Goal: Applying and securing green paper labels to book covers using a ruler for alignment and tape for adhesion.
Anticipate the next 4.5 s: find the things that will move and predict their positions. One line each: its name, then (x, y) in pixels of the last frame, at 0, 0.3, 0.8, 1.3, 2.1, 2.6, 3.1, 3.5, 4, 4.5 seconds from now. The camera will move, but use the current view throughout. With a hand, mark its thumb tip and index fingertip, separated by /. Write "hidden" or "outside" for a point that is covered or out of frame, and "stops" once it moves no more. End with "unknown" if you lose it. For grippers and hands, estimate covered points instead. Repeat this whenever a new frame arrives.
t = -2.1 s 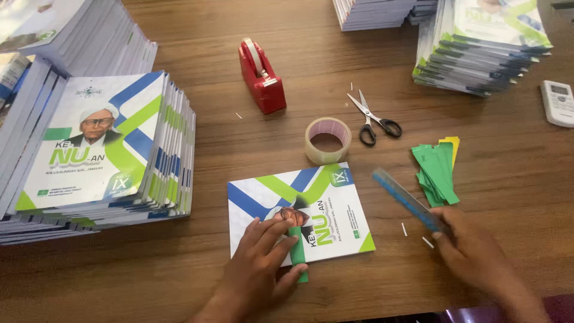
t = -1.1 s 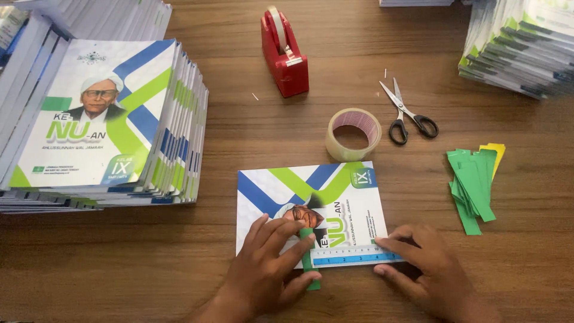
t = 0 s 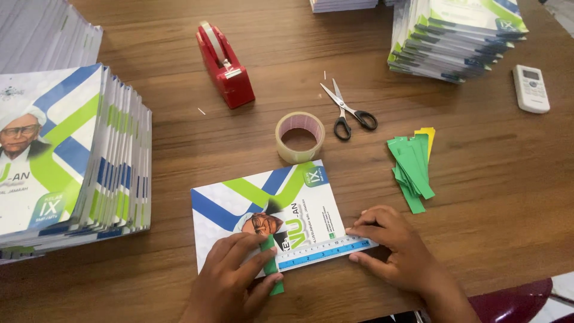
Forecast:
green paper strip: (272, 265) (271, 267) (269, 268) (272, 272) (274, 277) stops
blue and white ruler: (326, 251) (326, 253) (327, 251) (327, 252) (326, 251) (326, 252) (326, 252) (325, 252) (325, 252) (357, 203)
left hand: (280, 274)/(273, 251) (281, 276)/(270, 249) (284, 279)/(270, 251) (276, 282)/(267, 247) (280, 283)/(268, 251) (279, 284)/(266, 254) (279, 283)/(267, 254) (279, 283)/(266, 253) (280, 284)/(267, 253) (284, 288)/(269, 253)
right hand: (351, 256)/(347, 232) (352, 257)/(346, 233) (354, 257)/(347, 233) (353, 261)/(346, 226) (351, 257)/(347, 234) (352, 258)/(346, 235) (351, 258)/(346, 235) (351, 257)/(345, 234) (350, 257)/(345, 234) (371, 227)/(380, 210)

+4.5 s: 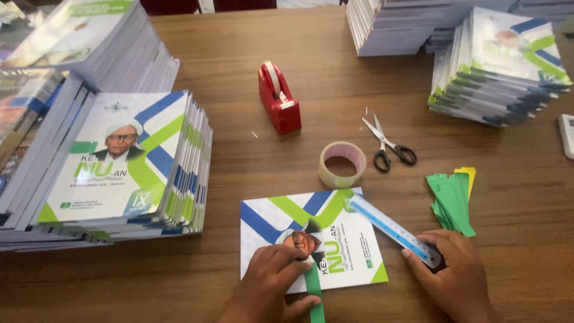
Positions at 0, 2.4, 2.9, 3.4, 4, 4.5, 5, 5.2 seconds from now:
right hand: (406, 255)/(416, 239) (287, 111)/(299, 97) (301, 141)/(301, 117) (344, 163)/(345, 142) (352, 245)/(350, 245) (325, 291)/(307, 276) (322, 284)/(298, 249) (323, 284)/(297, 249)

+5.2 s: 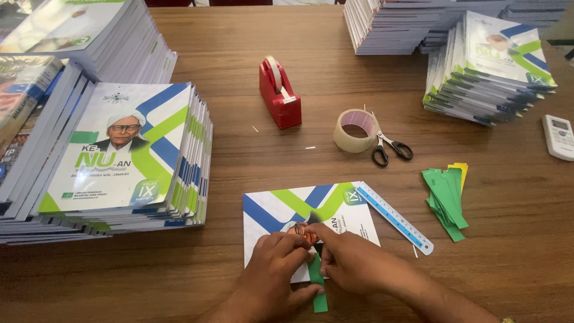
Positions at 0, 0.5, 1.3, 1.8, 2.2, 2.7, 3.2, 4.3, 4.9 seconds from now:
white book with green and blue cover: (310, 231) (310, 231) (305, 225) (304, 193) (303, 194) (307, 186) stops
green paper strip: (317, 281) (317, 281) (306, 226) stops
roll of wide clear tape: (356, 131) (356, 131) (356, 131) (356, 131) (358, 123) (335, 161) (337, 153) stops
left hand: (320, 292)/(311, 258) (320, 291)/(311, 257) (296, 277)/(305, 241) (297, 176)/(291, 157) (316, 177)/(310, 155) (330, 172)/(306, 124) (327, 159)/(329, 155) (314, 165)/(313, 169) (322, 161)/(317, 155)
right hand: (328, 269)/(301, 236) (324, 272)/(306, 229) (345, 270)/(343, 236) (345, 163)/(349, 151) (367, 140)/(360, 133) (341, 183)/(344, 172) (332, 181)/(337, 158) (330, 184)/(333, 164) (331, 180)/(336, 157)

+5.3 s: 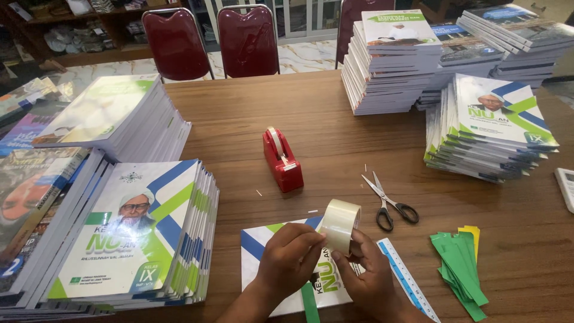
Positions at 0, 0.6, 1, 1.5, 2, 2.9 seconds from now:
roll of wide clear tape: (340, 227) (332, 229) (332, 235) (334, 251) (335, 264) (335, 277)
left hand: (321, 241)/(321, 237) (317, 240)/(320, 245) (319, 243)/(322, 250) (340, 262)/(334, 241) (338, 259)/(333, 242) (332, 256)/(328, 257)
right hand: (334, 255)/(337, 230) (334, 253)/(349, 214) (343, 246)/(338, 238) (350, 249)/(347, 250) (358, 254)/(353, 254) (350, 259)/(348, 260)

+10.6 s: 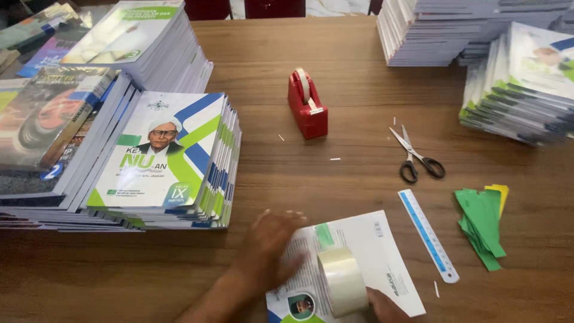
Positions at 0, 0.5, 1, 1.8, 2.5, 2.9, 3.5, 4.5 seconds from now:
white book with green and blue cover: hidden (334, 266) (336, 268) (322, 230) stops
green paper strip: (325, 235) (319, 238) (319, 231) (348, 206) stops
roll of wide clear tape: hidden hidden hidden (333, 208) (302, 212) (306, 210) (302, 212) (306, 215)
black-handled scissors: (414, 155) (414, 155) (414, 155) (414, 155) (387, 173) (360, 189) (365, 250) (353, 249)
left hand: (299, 256)/(305, 224) (304, 290)/(326, 224) (296, 294)/(328, 228) (340, 224)/(333, 181) (291, 230)/(283, 200) (293, 227)/(288, 198) (287, 228)/(280, 200) (290, 230)/(286, 206)

